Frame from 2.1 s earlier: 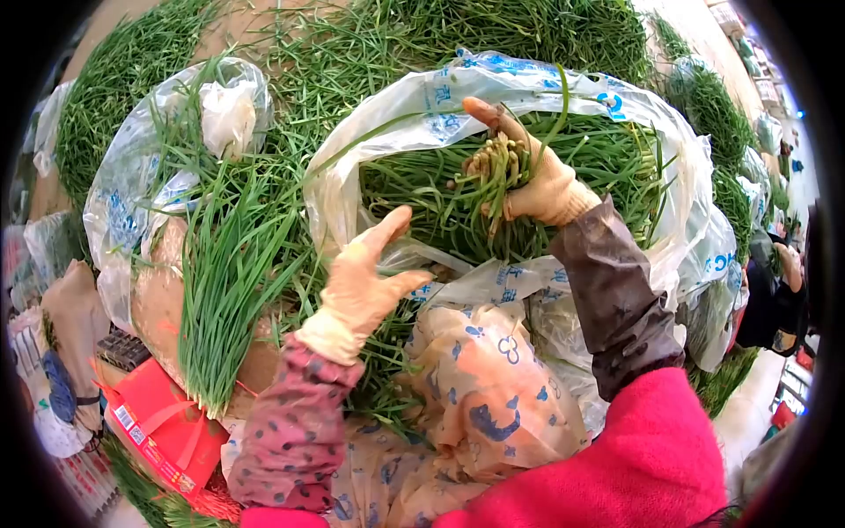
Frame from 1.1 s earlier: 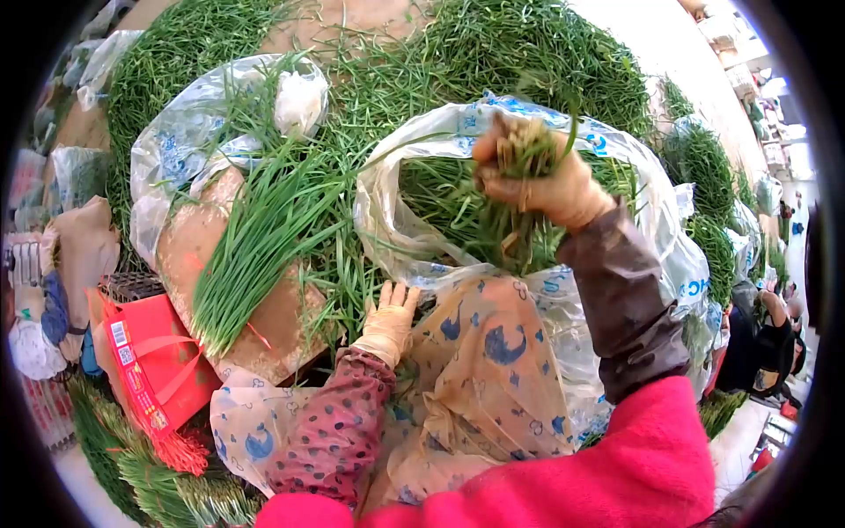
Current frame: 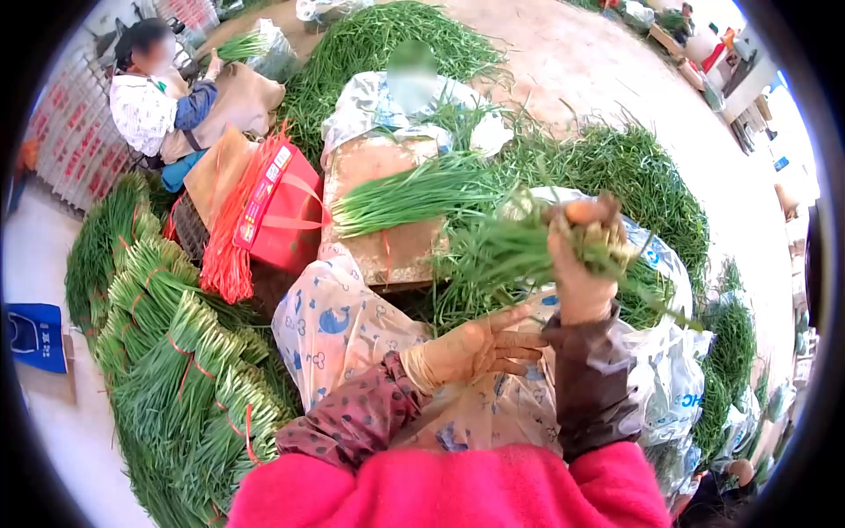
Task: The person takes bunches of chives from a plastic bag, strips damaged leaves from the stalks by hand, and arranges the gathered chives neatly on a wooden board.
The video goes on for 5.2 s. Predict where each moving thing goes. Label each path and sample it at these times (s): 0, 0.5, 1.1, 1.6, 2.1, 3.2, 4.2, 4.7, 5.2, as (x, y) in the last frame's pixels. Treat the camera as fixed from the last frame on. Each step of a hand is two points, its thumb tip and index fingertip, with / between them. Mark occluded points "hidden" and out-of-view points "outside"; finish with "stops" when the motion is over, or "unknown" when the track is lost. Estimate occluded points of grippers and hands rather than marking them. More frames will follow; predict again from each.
bunch of green chives: (522, 251) (447, 279) (417, 143) (387, 172) (422, 260) (396, 267) (396, 340) (369, 381) (377, 368)
left hand: (474, 323)/(535, 313) (424, 257)/(451, 247) (449, 222)/(447, 202) (391, 181)/(414, 177) (432, 314)/(462, 307) (403, 318)/(395, 298) (388, 383)/(390, 355) (335, 428)/(340, 402) (357, 409)/(361, 374)
right hand: (549, 233)/(585, 197) (484, 387)/(465, 362) (417, 194)/(435, 124) (378, 199)/(394, 180) (414, 241)/(405, 222) (449, 268)/(400, 251) (483, 247)/(475, 243) (505, 231)/(501, 232) (384, 318)/(379, 304)

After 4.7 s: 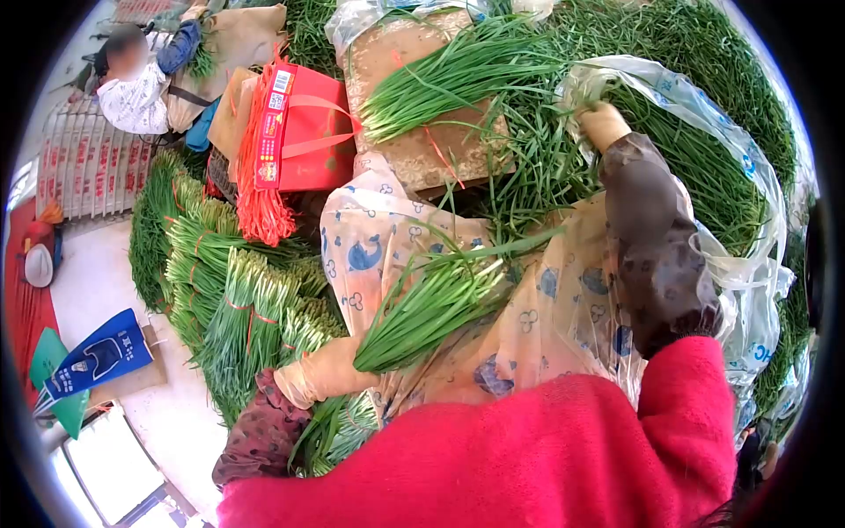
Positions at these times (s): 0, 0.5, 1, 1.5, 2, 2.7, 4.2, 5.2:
bunch of green chives: (416, 319) (420, 310) (425, 298) (394, 257) (411, 257) (412, 275) (377, 246) (361, 239)
left hand: (378, 381)/(386, 346) (400, 359)/(404, 316) (389, 346)/(383, 299) (375, 317)/(352, 275) (368, 308)/(360, 264) (359, 301)/(380, 269) (363, 302)/(362, 287) (365, 295)/(381, 277)
right hand: (575, 110)/(570, 111) (421, 250)/(416, 229) (534, 173)/(535, 172) (442, 256)/(474, 209) (470, 232)/(477, 227) (452, 239)/(463, 224) (575, 128)/(565, 117) (592, 119)/(591, 124)

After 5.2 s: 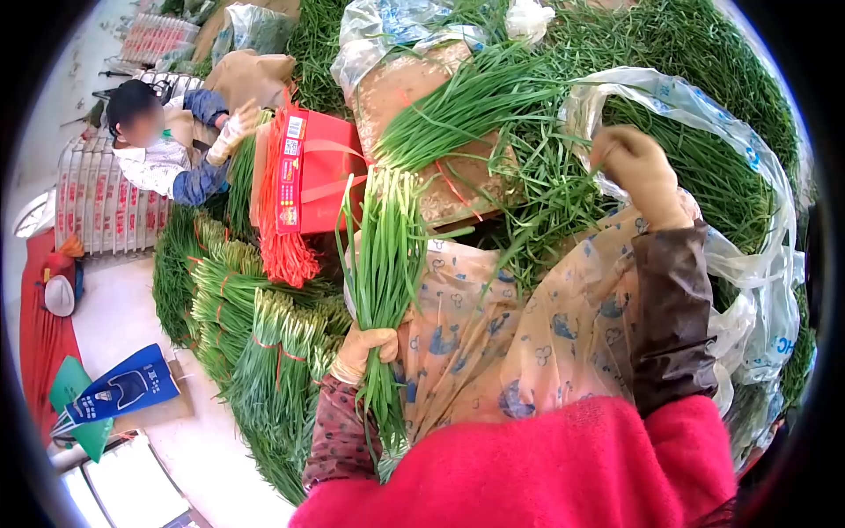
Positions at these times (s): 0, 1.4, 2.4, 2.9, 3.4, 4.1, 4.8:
bunch of green chives: (383, 280) (397, 281) (423, 280) (432, 288) (436, 284) (445, 277) (421, 270)
left hand: (389, 333)/(404, 315) (394, 342)/(423, 326) (415, 341)/(433, 312) (432, 343)/(434, 313) (428, 340)/(422, 299) (445, 335)/(438, 308) (410, 332)/(431, 315)
right hand: (593, 145)/(593, 149) (489, 218)/(481, 215) (492, 221)/(479, 209) (468, 248)/(473, 232) (599, 136)/(586, 137) (479, 234)/(491, 213) (529, 196)/(538, 186)

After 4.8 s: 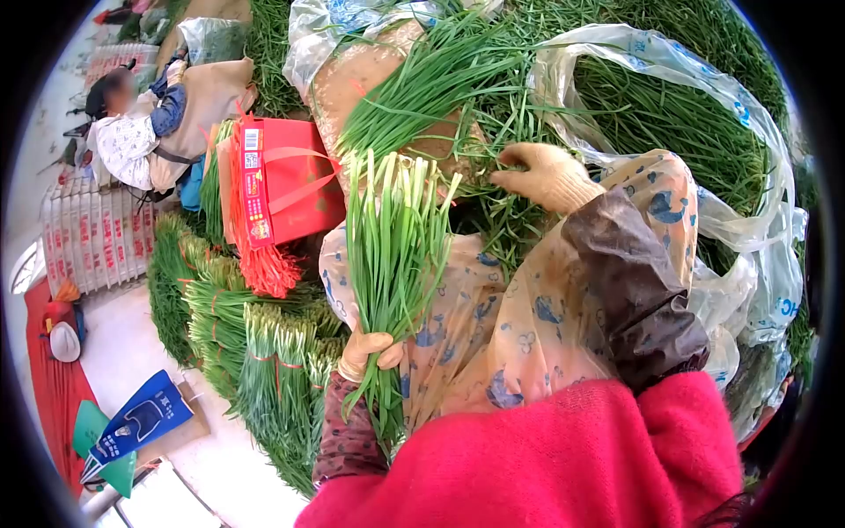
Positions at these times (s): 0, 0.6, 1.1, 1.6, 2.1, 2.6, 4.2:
bunch of green chives: (392, 271) (381, 272) (383, 276) (378, 275) (382, 274) (385, 274) (446, 297)
left hand: (387, 337)/(409, 314) (382, 332)/(404, 315) (382, 334)/(411, 305) (375, 337)/(407, 305) (378, 338)/(409, 316) (371, 344)/(405, 315) (416, 356)/(411, 308)
right hand: (496, 179)/(507, 165) (477, 169)/(473, 171) (434, 206)/(432, 211) (538, 162)/(542, 150) (462, 200)/(454, 188) (487, 175)/(473, 135) (486, 171)/(431, 187)

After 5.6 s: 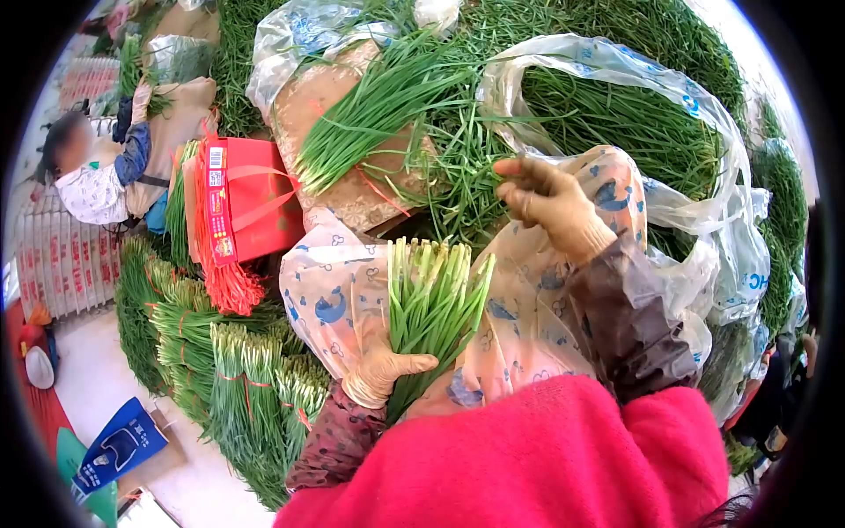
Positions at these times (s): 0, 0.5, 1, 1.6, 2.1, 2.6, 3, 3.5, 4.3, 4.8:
bunch of green chives: (429, 323) (443, 315) (442, 325) (409, 319) (426, 320) (449, 281) (435, 294) outside (360, 178) (374, 163)
left hand: (442, 363)/(436, 313) (447, 349)/(442, 311) (448, 355)/(441, 317) (422, 355)/(416, 306) (426, 234)/(392, 167) (460, 184)/(453, 168) (483, 274)/(504, 248) (423, 238)/(393, 187) (358, 156)/(337, 143) (354, 135)/(342, 127)
right hand: (509, 199)/(500, 172) (459, 206)/(453, 191) (445, 262)/(431, 239) (488, 291)/(452, 221) (483, 205)/(464, 198) (472, 197)/(460, 190) (487, 178)/(474, 171) unknown

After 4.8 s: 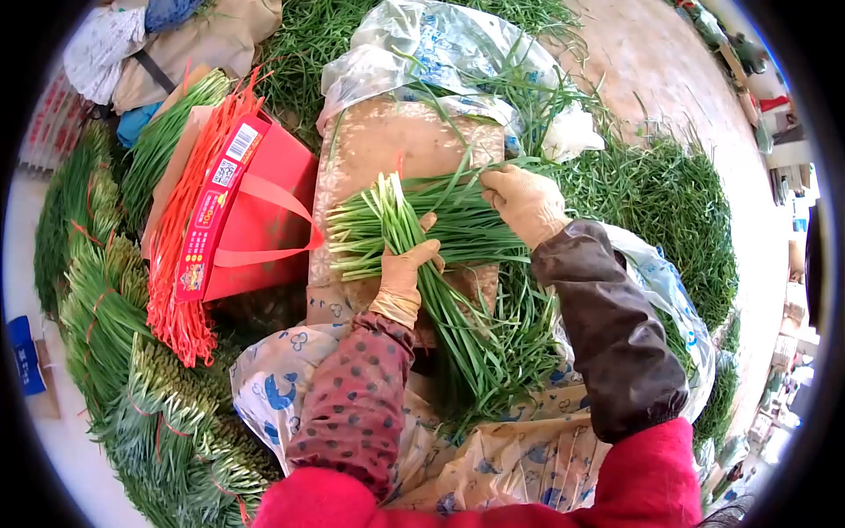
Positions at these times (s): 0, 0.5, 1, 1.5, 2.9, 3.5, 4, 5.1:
bunch of green chives: (438, 290) (434, 287) (439, 289) (441, 323) (408, 316) (360, 328) (423, 316) (429, 285)
loose chive leaf: (465, 169) (409, 94) (336, 149) (388, 118) hidden hidden hidden hidden
left hand: (436, 244)/(422, 217) (435, 239)/(429, 218) (437, 237)/(429, 217) (444, 278)/(418, 249) (407, 263)/(392, 238) (376, 323)/(348, 225) (402, 264)/(400, 234) (418, 236)/(419, 220)
right hand: (492, 194)/(489, 188) (467, 136)/(460, 129) (496, 66)/(419, 36) (547, 29)/outside (609, 161)/(624, 89) (402, 321)/(402, 297) (469, 213)/(446, 202) (463, 339)/(464, 330)

